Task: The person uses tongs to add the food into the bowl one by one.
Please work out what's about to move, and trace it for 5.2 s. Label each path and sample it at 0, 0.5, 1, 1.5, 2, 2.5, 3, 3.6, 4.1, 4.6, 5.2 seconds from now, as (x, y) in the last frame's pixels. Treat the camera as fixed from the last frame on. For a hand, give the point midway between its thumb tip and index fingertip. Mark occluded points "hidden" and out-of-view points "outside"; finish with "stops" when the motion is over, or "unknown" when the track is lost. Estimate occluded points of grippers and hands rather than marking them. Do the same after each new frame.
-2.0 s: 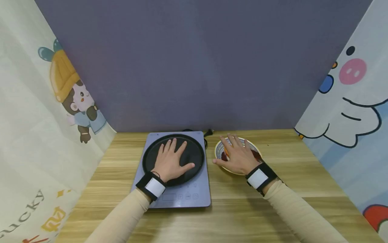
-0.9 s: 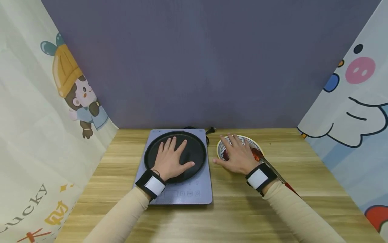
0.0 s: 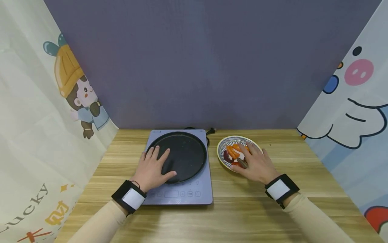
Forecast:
metal tongs with red handles: (242, 163) (242, 163) (242, 163) (242, 163) (275, 179) (275, 178) (276, 178) stops
left hand: (173, 162) (163, 175) (150, 187) (138, 197) (136, 197) (137, 196) stops
right hand: (238, 156) (252, 164) (264, 172) (275, 181) (277, 184) (279, 184) (279, 184) (278, 185) (278, 185) (279, 186) (281, 182)

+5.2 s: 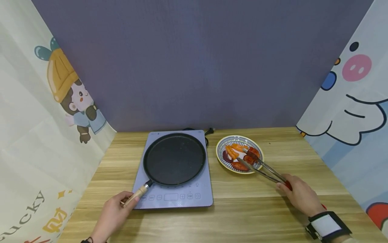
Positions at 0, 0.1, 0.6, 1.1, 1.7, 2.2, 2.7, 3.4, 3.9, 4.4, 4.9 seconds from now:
metal tongs with red handles: (279, 178) (279, 177) (279, 171) (278, 165) (280, 158) (279, 156) (275, 154) stops
right hand: (282, 181) (282, 181) (284, 176) (280, 170) (282, 164) (281, 161) (278, 159) stops

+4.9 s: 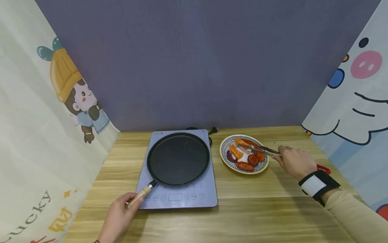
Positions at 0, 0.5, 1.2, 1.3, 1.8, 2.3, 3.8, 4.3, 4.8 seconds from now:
metal tongs with red handles: (279, 155) (279, 153) (269, 149) (266, 148) (253, 144) (233, 143) (205, 141) stops
orange salmon slice: (242, 142) (240, 140) (228, 138) (225, 137) (212, 136) (197, 138) (175, 143) stops
right hand: (282, 159) (281, 157) (271, 153) (269, 153) (256, 149) (238, 149) (207, 145) stops

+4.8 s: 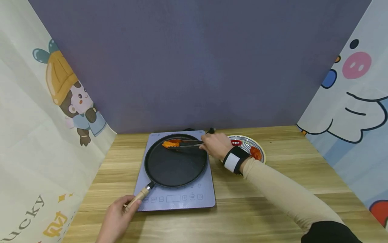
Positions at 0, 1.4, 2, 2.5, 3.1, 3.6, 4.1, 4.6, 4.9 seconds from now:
metal tongs with red handles: (202, 144) (201, 140) (215, 136) (232, 139) (240, 142) (246, 147) (250, 151) (255, 155) (257, 157)
right hand: (205, 146) (203, 143) (218, 140) (236, 144) (243, 148) (249, 152) (252, 155) (256, 160) (258, 161)

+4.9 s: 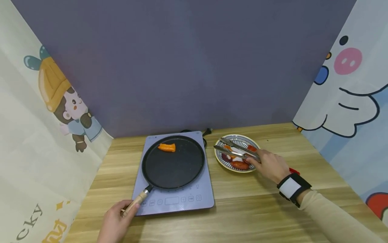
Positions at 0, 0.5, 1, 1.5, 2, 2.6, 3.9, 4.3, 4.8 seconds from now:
metal tongs with red handles: (254, 156) (259, 158) (262, 160) stops
right hand: (255, 160) (260, 163) (263, 163) stops

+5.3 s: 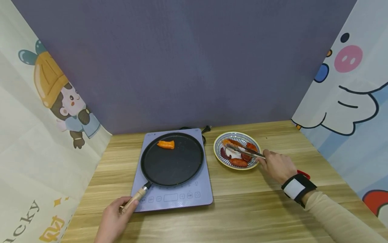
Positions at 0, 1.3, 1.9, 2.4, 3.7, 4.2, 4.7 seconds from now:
metal tongs with red handles: (264, 157) (262, 152) (252, 148) (245, 147) (221, 150) (219, 151) (218, 152)
orange salmon slice: (227, 142) (226, 138) (215, 136) (207, 137) (185, 142) stops
right hand: (265, 161) (264, 156) (256, 153) (248, 152) (225, 154) (223, 155) (221, 156)

